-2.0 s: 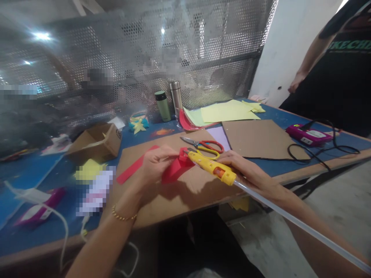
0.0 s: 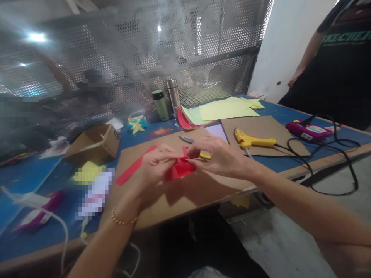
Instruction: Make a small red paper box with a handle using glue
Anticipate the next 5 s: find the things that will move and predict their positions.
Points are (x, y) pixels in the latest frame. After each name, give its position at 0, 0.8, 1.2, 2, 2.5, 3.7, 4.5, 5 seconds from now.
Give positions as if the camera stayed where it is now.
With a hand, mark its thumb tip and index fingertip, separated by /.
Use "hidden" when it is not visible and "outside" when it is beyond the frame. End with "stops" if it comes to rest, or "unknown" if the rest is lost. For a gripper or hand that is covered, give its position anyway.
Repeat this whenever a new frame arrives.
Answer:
small red paper box: (180, 168) (179, 172) (181, 174) (180, 177) (181, 177) (182, 180) (176, 180) (177, 182)
left hand: (181, 159)/(182, 159) (181, 160)/(182, 162) (183, 164)/(183, 169) (183, 164)/(183, 168) (184, 165)/(184, 170) (185, 169)/(185, 175) (181, 165)/(181, 169) (183, 169)/(182, 172)
right hand: (189, 159)/(188, 161) (190, 161)/(187, 165) (190, 162)/(189, 163) (194, 160)/(190, 163) (188, 162)/(194, 165) (195, 166)/(194, 171) (189, 162)/(200, 168) (192, 168)/(198, 172)

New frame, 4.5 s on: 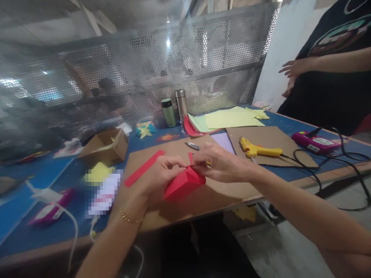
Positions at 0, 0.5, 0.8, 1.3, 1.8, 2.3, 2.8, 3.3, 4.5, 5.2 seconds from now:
small red paper box: (184, 183) (185, 184) (186, 185) (188, 189) (185, 167) (186, 169) (194, 143) (181, 149) (175, 154) (174, 154)
left hand: (190, 169)/(188, 173) (191, 173)/(190, 176) (191, 175)/(191, 175) (192, 177)/(193, 180) (181, 156)/(186, 158) (185, 162)/(191, 160) (172, 145)/(177, 157) (182, 155)/(182, 153) (174, 158)/(170, 152) (171, 156)/(168, 150)
right hand: (197, 166)/(207, 173) (199, 172)/(206, 176) (200, 174)/(205, 175) (204, 179)/(210, 182) (204, 157)/(216, 162) (194, 168)/(191, 164) (207, 148)/(202, 152) (196, 157)/(194, 161) (180, 158)/(183, 151) (180, 156)/(182, 152)

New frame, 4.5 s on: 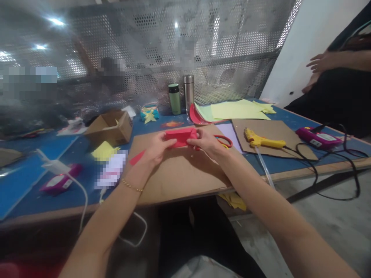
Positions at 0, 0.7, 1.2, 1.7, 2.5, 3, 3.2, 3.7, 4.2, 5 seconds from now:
small red paper box: (180, 137) (179, 137) (180, 138) (181, 138) (180, 136) (184, 132) (182, 129) (177, 158) (181, 166) (179, 165)
small red paper scrap: (196, 144) (196, 144) (196, 144) (196, 144) (196, 144) (196, 144) (196, 144) (196, 146) (189, 138) hidden
left hand: (180, 141)/(176, 135) (176, 139)/(173, 133) (178, 139)/(174, 134) (177, 140)/(175, 136) (176, 139)/(173, 134) (181, 136)/(179, 132) (178, 133)/(174, 128) (173, 154)/(169, 152) (177, 151)/(180, 148) (120, 117)/(115, 117)
right hand: (185, 141)/(189, 136) (185, 140)/(188, 137) (185, 142)/(187, 137) (187, 142)/(186, 133) (185, 144)/(188, 138) (187, 135)/(189, 127) (190, 134)/(192, 122) (198, 142)/(200, 146) (197, 143)/(196, 146) (189, 142)/(188, 148)

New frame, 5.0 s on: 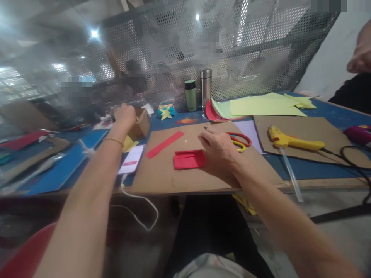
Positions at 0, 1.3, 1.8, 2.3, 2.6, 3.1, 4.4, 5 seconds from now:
small red paper box: (190, 160) (188, 139) (189, 138) (193, 140) stops
long red paper strip: (165, 144) (171, 136) (166, 129) (201, 157) (209, 167) (202, 170) (198, 168) (196, 169)
left hand: (139, 113)/(135, 113) (158, 144)/(160, 147) (154, 131)/(153, 133) (181, 156)/(187, 158) (188, 162)/(191, 167) (186, 170)/(188, 173) (180, 170)/(182, 175) (179, 167)/(176, 174)
right hand: (201, 138)/(200, 144) (194, 143)/(194, 148) (191, 140)/(196, 146) (226, 132)/(224, 140) (225, 160)/(223, 162) (220, 172)/(217, 176) (214, 168)/(213, 172) (215, 163)/(218, 169)

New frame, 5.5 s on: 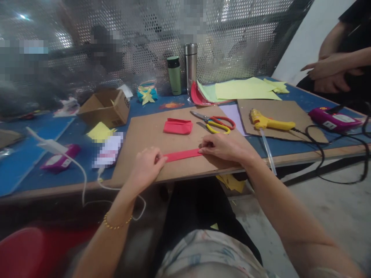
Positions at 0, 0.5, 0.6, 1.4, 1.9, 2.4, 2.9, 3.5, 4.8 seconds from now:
long red paper strip: (182, 154) (184, 154) (184, 154) (186, 153) (188, 153) (190, 152) (183, 153) (183, 156) (186, 152)
left hand: (164, 157)/(159, 164) (164, 156)/(159, 162) (164, 156)/(159, 162) (166, 166)/(168, 161) (188, 181)/(186, 153) (182, 182)/(186, 153) (185, 181)/(186, 154) (177, 178)/(167, 159) (173, 150)/(171, 156)
right hand: (201, 150)/(205, 152) (204, 148)/(206, 151) (207, 148)/(206, 150) (213, 146)/(215, 152) (211, 148)/(210, 153) (205, 166)/(209, 154) (187, 172)/(188, 155) (186, 178)/(187, 158) (202, 145)/(199, 150)

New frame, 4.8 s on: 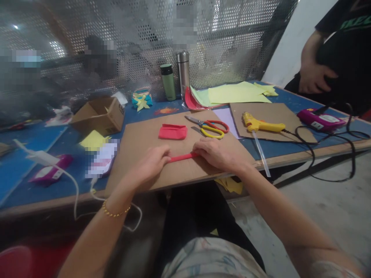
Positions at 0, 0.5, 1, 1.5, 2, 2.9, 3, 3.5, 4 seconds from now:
long red paper strip: (181, 158) (185, 156) (185, 157) (191, 155) (176, 160) (181, 157) (183, 158) stops
left hand: (168, 157)/(167, 162) (166, 161)/(170, 165) (172, 164)/(179, 158) (171, 164)/(180, 155) (160, 168)/(166, 158) (188, 185)/(178, 158) (188, 185)/(177, 158) (186, 183)/(179, 158) (185, 174)/(178, 157)
right hand: (197, 150)/(195, 155) (203, 151)/(201, 156) (191, 164)/(190, 159) (200, 169)/(209, 150) (178, 185)/(181, 155) (183, 180)/(182, 156) (187, 181)/(187, 156) (187, 176)/(195, 152) (200, 160)/(201, 161)

